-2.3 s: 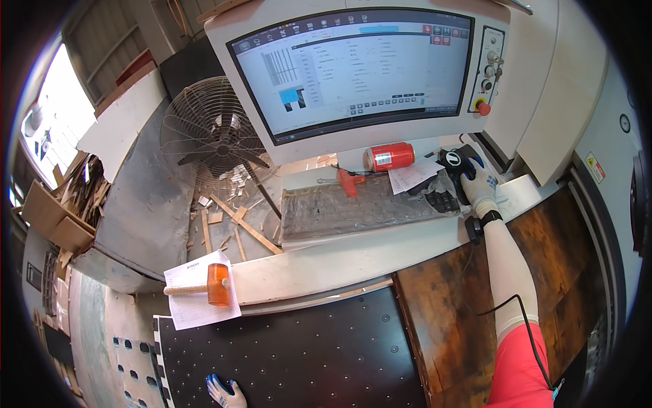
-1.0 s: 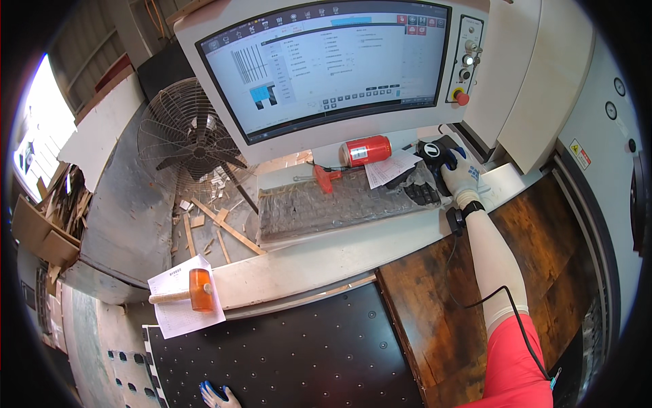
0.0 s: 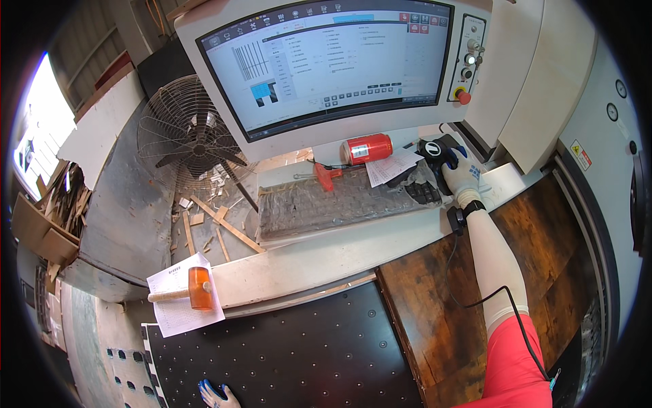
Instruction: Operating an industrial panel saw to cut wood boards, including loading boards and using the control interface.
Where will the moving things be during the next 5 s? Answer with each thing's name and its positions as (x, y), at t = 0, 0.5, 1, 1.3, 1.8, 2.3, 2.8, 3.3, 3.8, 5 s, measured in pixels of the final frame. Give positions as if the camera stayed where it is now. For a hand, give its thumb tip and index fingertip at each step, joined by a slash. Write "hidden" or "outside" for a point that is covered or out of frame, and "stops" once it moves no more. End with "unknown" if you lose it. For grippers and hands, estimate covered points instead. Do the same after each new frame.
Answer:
black computer mouse: (449, 148) (448, 148) (459, 161) (459, 161) (459, 161) (459, 161) (459, 161) (452, 157) stops
right hand: (446, 163)/(451, 149) (445, 165)/(450, 150) (423, 205)/(431, 190) (412, 207)/(421, 179) (412, 215)/(427, 193) (421, 211)/(439, 186) (423, 214)/(446, 181) (446, 170)/(453, 151) stops

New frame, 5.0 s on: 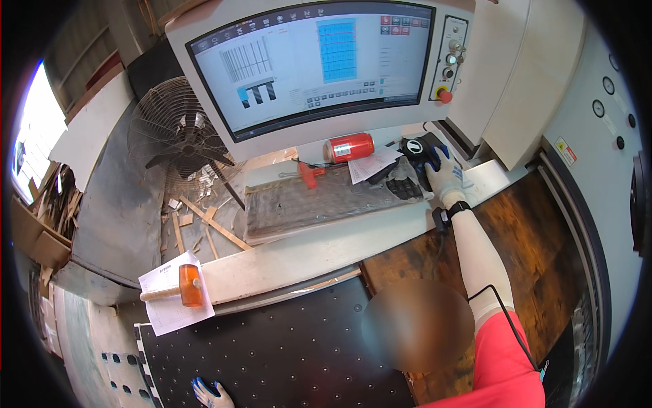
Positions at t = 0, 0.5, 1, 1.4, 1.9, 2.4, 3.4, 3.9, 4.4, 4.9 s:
black computer mouse: (433, 152) (444, 162) stops
left hand: (217, 382)/(198, 377) (220, 375)/(201, 370) outside/(334, 397) outside unknown
right hand: (428, 164)/(437, 147) (477, 337)/(497, 314) outside unknown

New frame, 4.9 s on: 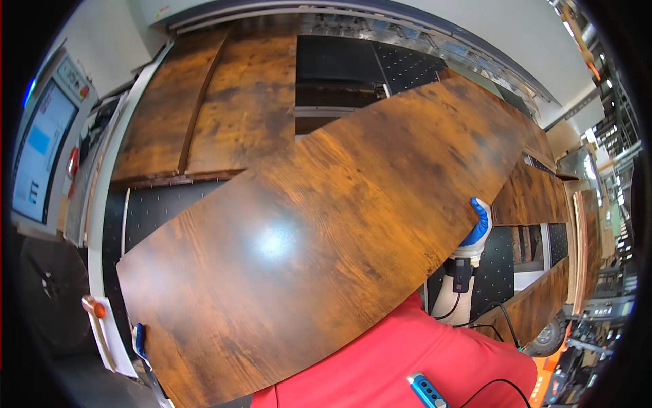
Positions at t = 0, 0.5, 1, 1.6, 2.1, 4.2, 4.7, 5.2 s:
stack of brown wood-grain boards: (346, 224) (287, 241) (253, 181) (264, 117) (274, 116) (255, 170) (226, 136) (254, 88)
left hand: (171, 305)/(174, 301) (200, 401)/(199, 392) (230, 374)/(229, 367) (226, 242)/(231, 231) (240, 179)/(227, 195) (181, 166)/(184, 168) (163, 183)/(156, 181) (385, 136)/(387, 122)
right hand: (477, 202)/(471, 192) (411, 148)/(397, 133) (325, 116)/(319, 115) (313, 45)/(315, 49) (309, 28)/(309, 33) (386, 164)/(373, 162) (358, 151)/(359, 147) (482, 253)/(480, 250)

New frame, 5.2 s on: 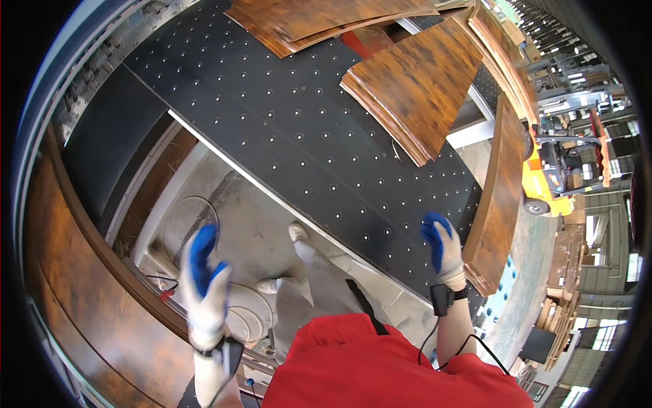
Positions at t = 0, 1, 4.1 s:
stack of brown wood-grain boards: (423, 82) (417, 85) (271, 277)
left hand: (224, 270)/(204, 231) (376, 86)/(354, 68) outside
right hand: (435, 223)/(430, 214) (442, 160)/(440, 154) (429, 151)/(406, 143)

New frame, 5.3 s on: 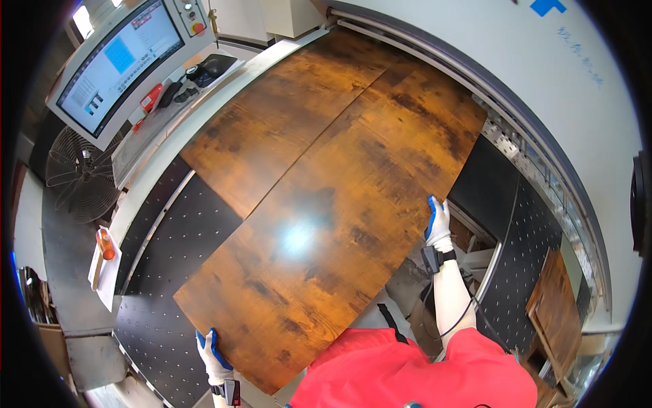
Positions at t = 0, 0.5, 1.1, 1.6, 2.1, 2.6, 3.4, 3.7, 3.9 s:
stack of brown wood-grain boards: (341, 219) (377, 169) (375, 169) (363, 176) (367, 177) (384, 171) (403, 132) (397, 132) (392, 133)
left hand: (210, 331)/(203, 316) (270, 289)/(255, 275) (292, 247)/(263, 243) (288, 228)/(257, 230) (276, 215)/(240, 222) (356, 119)/(336, 96) (357, 137)/(341, 105) (360, 134)/(343, 105) (361, 129)/(345, 103)
right hand: (433, 198)/(433, 189) (450, 143)/(453, 142) (459, 118)/(455, 121) (444, 136)/(441, 144) (446, 146)/(439, 156) (437, 157)/(440, 157) (413, 97)/(413, 79) (385, 79)/(387, 65) (386, 81)/(389, 64)

